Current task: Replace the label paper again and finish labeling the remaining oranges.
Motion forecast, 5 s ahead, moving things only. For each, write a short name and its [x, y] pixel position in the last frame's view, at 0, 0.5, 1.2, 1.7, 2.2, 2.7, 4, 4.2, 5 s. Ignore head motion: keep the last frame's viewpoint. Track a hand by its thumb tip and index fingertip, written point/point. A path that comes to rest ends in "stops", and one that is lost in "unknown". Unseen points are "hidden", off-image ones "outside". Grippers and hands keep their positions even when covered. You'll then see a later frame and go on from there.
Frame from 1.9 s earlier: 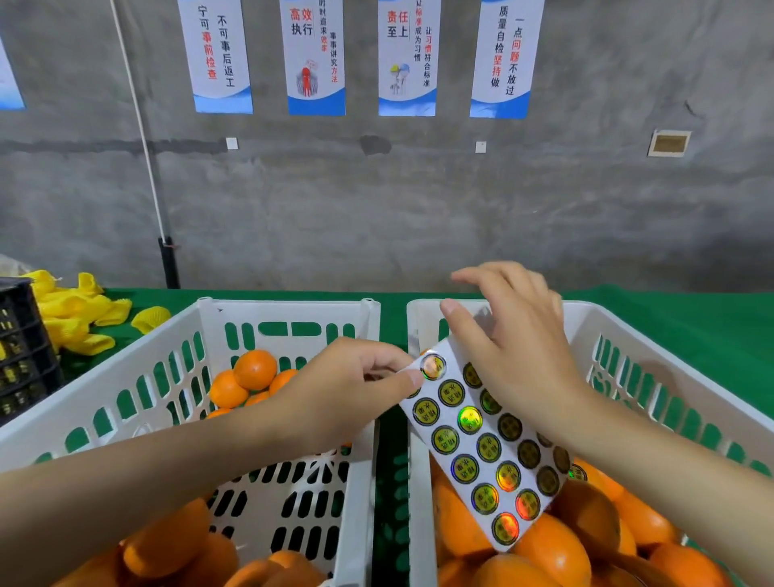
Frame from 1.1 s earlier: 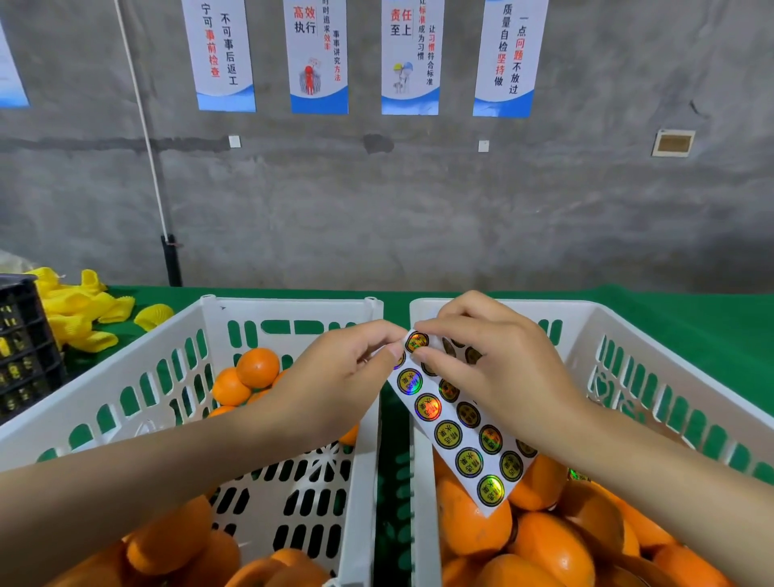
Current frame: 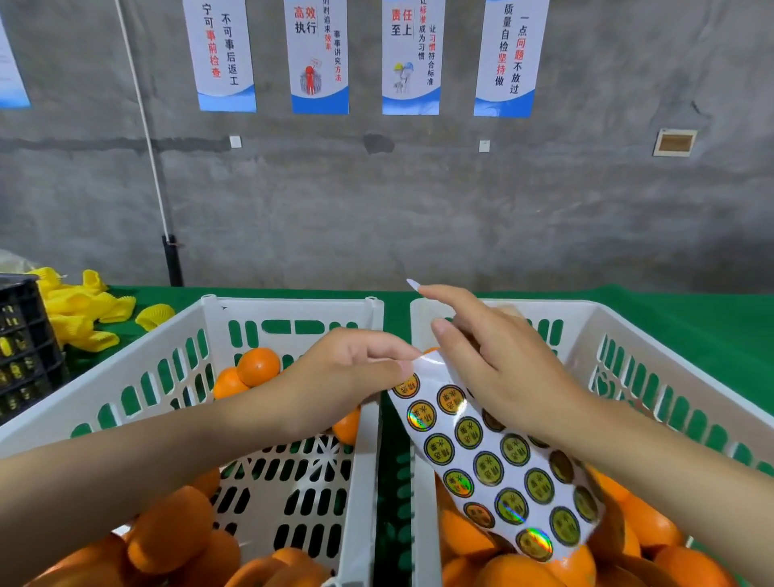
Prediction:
sheet of round holographic stickers: [493, 458] [517, 488] [514, 488] [517, 488] [530, 455] [568, 470] [495, 462] [493, 462] [504, 459]
orange: hidden [348, 383] [354, 377] [342, 327] [398, 323] [408, 340] [416, 347] [416, 347] [436, 352]
round holographic sticker: [414, 284] [402, 331] [394, 333] [402, 331] [425, 288] [410, 334] [426, 345] hidden hidden
left hand: [410, 363]/[433, 367] [329, 437]/[349, 414] [353, 398]/[353, 389] [350, 323]/[333, 296] [433, 327]/[398, 301] [445, 367]/[411, 293] [446, 396]/[428, 300] [446, 396]/[432, 301] [404, 329]/[440, 323]
right hand: [435, 320]/[412, 285] [432, 366]/[396, 330] [431, 373]/[390, 329] [425, 363]/[394, 328] [450, 316]/[427, 291] [437, 326]/[416, 332] [423, 322]/[446, 335] [418, 334]/[446, 336] [452, 291]/[465, 330]

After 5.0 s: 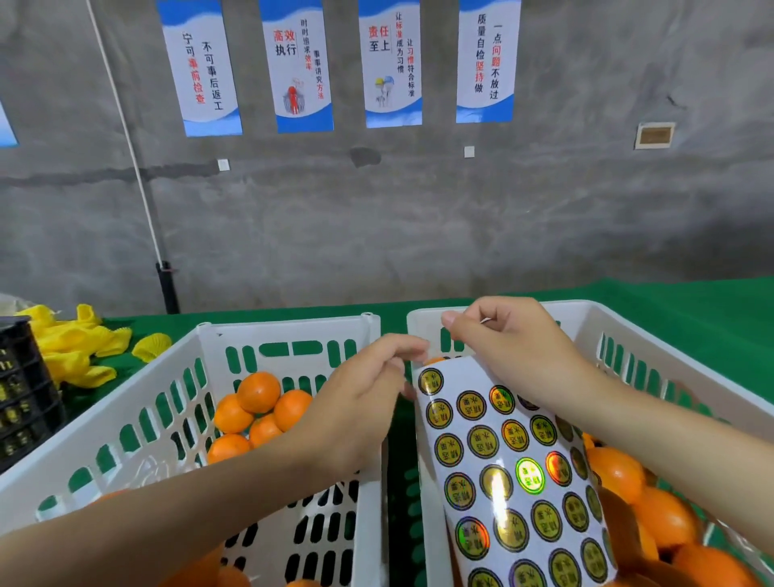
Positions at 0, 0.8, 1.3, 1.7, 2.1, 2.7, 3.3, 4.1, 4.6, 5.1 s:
sheet of round holographic stickers: [510, 472] [496, 454] [487, 434] [492, 442] [495, 445] [504, 453] [499, 452] [516, 488] [516, 485] [523, 494]
round holographic sticker: [431, 381] [440, 356] [425, 351] [425, 359] [424, 362] [431, 356] [436, 303] [423, 333] [409, 329] [406, 335]
left hand: [400, 347]/[435, 338] [430, 372]/[447, 388] [413, 359]/[428, 383] [414, 366]/[420, 395] [414, 369]/[425, 392] [409, 366]/[433, 362] [403, 363]/[424, 362] [319, 421]/[316, 424] [334, 449]/[344, 434] [342, 454]/[342, 439]
right hand: [445, 305]/[461, 343] [461, 299]/[455, 302] [430, 354]/[419, 332] [428, 358]/[419, 347] [429, 359]/[426, 350] [428, 356]/[432, 356] [449, 303]/[449, 312] [438, 342]/[423, 338] [424, 365]/[402, 335] [423, 370]/[400, 337]

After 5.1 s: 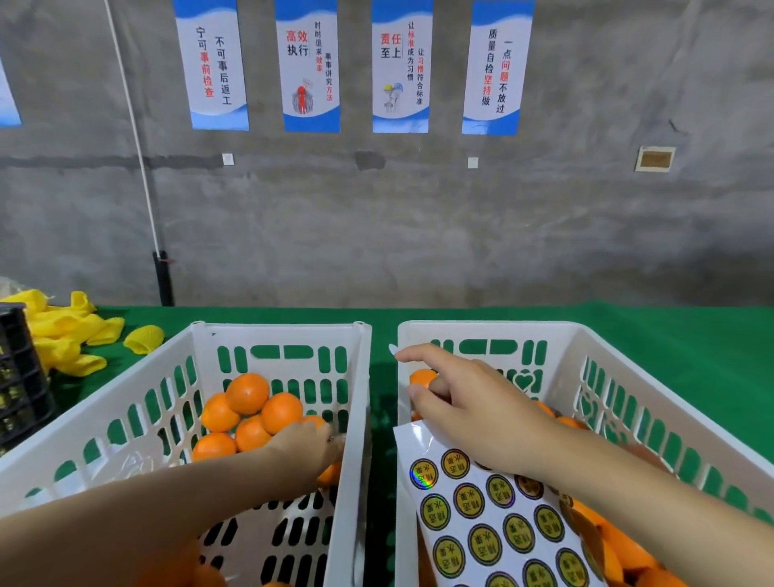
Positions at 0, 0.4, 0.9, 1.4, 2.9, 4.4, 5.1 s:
sheet of round holographic stickers: [493, 511] [494, 507] [493, 508] [496, 506] [478, 487] [454, 423] [450, 419]
orange: [329, 465] [312, 377] [368, 376] [365, 376] [427, 381] hidden hidden
round holographic sticker: [393, 350] [394, 358] [395, 370] [390, 386] hidden hidden hidden
round holographic sticker: hidden hidden hidden hidden [433, 422] [408, 356] [405, 367]
left hand: [325, 458]/[326, 444] [317, 400]/[315, 358] [386, 414]/[375, 343] [400, 412]/[378, 336] [398, 410]/[454, 416] [396, 368]/[397, 386] [402, 372]/[401, 413]
right hand: [408, 384]/[387, 351] [414, 367]/[391, 345] [410, 367]/[404, 372] [396, 384]/[396, 382] [437, 314]/[423, 351] [407, 365]/[395, 336] [413, 365]/[412, 362]

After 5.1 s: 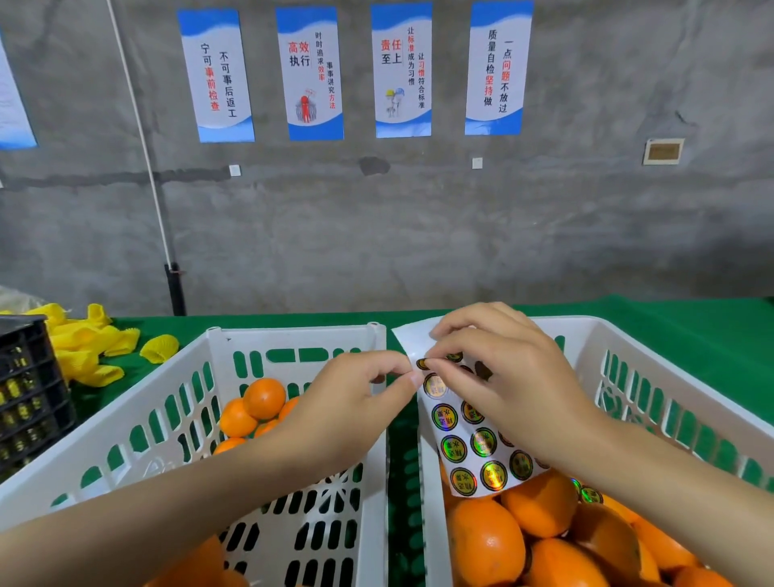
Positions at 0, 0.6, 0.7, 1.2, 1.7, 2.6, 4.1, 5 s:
sheet of round holographic stickers: [474, 414] [497, 444] [505, 464] [527, 514] [519, 515] [522, 509] [512, 492] [511, 470]
orange: [264, 398] [264, 398] [264, 398] [262, 413] [261, 421] [375, 346] [410, 370] [437, 392]
round holographic sticker: [426, 363] [429, 273] [426, 284] hidden hidden [411, 351] [427, 372] hidden
round holographic sticker: hidden hidden hidden hidden hidden hidden [457, 446] [467, 432]
left hand: [422, 369]/[424, 409] [444, 405]/[446, 431] [440, 408]/[440, 433] [311, 390]/[311, 368] [248, 444]/[281, 404] [393, 376]/[380, 304] [425, 404]/[423, 324] [429, 413]/[452, 358]
right hand: [434, 360]/[432, 358] [436, 336]/[425, 273] [436, 341]/[419, 283] [426, 386]/[412, 339] [422, 394]/[409, 337] [431, 372]/[409, 348] [435, 341]/[437, 330] [476, 296]/[451, 319]

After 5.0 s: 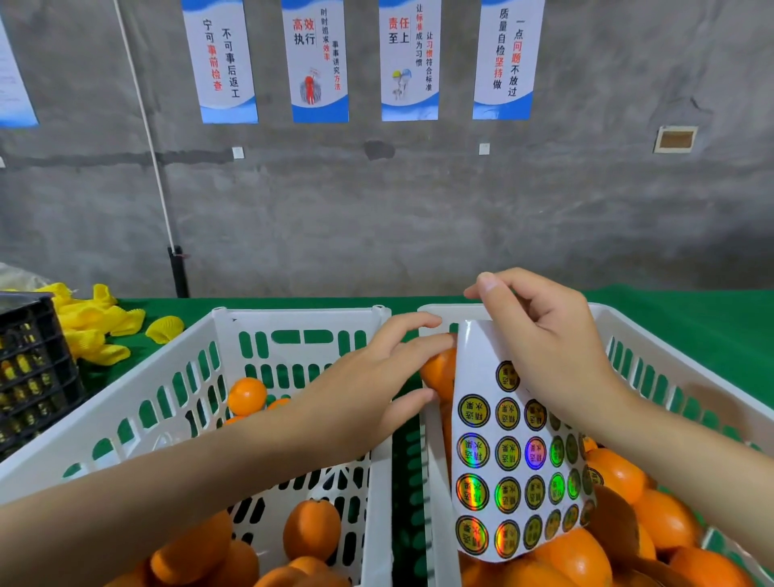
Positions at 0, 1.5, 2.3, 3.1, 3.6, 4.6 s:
sheet of round holographic stickers: [518, 448] [465, 403] [507, 451] [529, 482] stops
round holographic sticker: [474, 410] hidden [440, 316] [434, 367] [433, 369] [430, 373]
left hand: [435, 393]/[460, 339] [425, 353]/[433, 379] [459, 389]/[454, 437] [256, 443]/[269, 395] [248, 454]/[269, 408] [261, 428]/[255, 375]
right hand: [487, 276]/[461, 299] [431, 345]/[426, 340] [451, 307]/[475, 356] [436, 349]/[450, 387] [436, 349]/[444, 383] [432, 354]/[445, 392]

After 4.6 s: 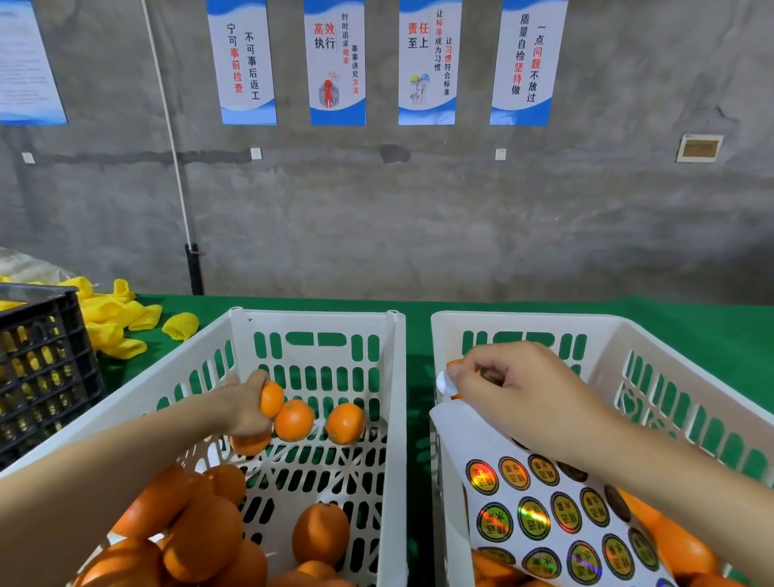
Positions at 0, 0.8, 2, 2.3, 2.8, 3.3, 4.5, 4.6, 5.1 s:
sheet of round holographic stickers: [544, 502] [544, 508] [537, 505] [530, 497] [533, 508] [530, 482] [542, 464] [542, 462] [470, 389]
orange: [266, 398] [284, 388] [410, 384] [410, 382] [411, 380] [462, 377] [460, 377] [460, 377] hidden
round holographic sticker: [447, 382] [441, 371] [437, 377] [435, 370] [432, 367] hidden hidden hidden hidden
left hand: [273, 429]/[268, 375] [302, 402]/[287, 369] [429, 422]/[425, 349] [429, 419]/[424, 349] [434, 423]/[426, 347] [471, 424]/[491, 344] [471, 402]/[468, 449] [493, 413]/[491, 452] [441, 354]/[455, 377]
right hand: [449, 363]/[462, 403] [449, 357]/[482, 401] [428, 385]/[453, 407] [438, 375]/[445, 377] [455, 392]/[424, 397] [489, 333]/[464, 351] [517, 309]/[494, 309] [519, 307]/[496, 307] [444, 369]/[434, 342]

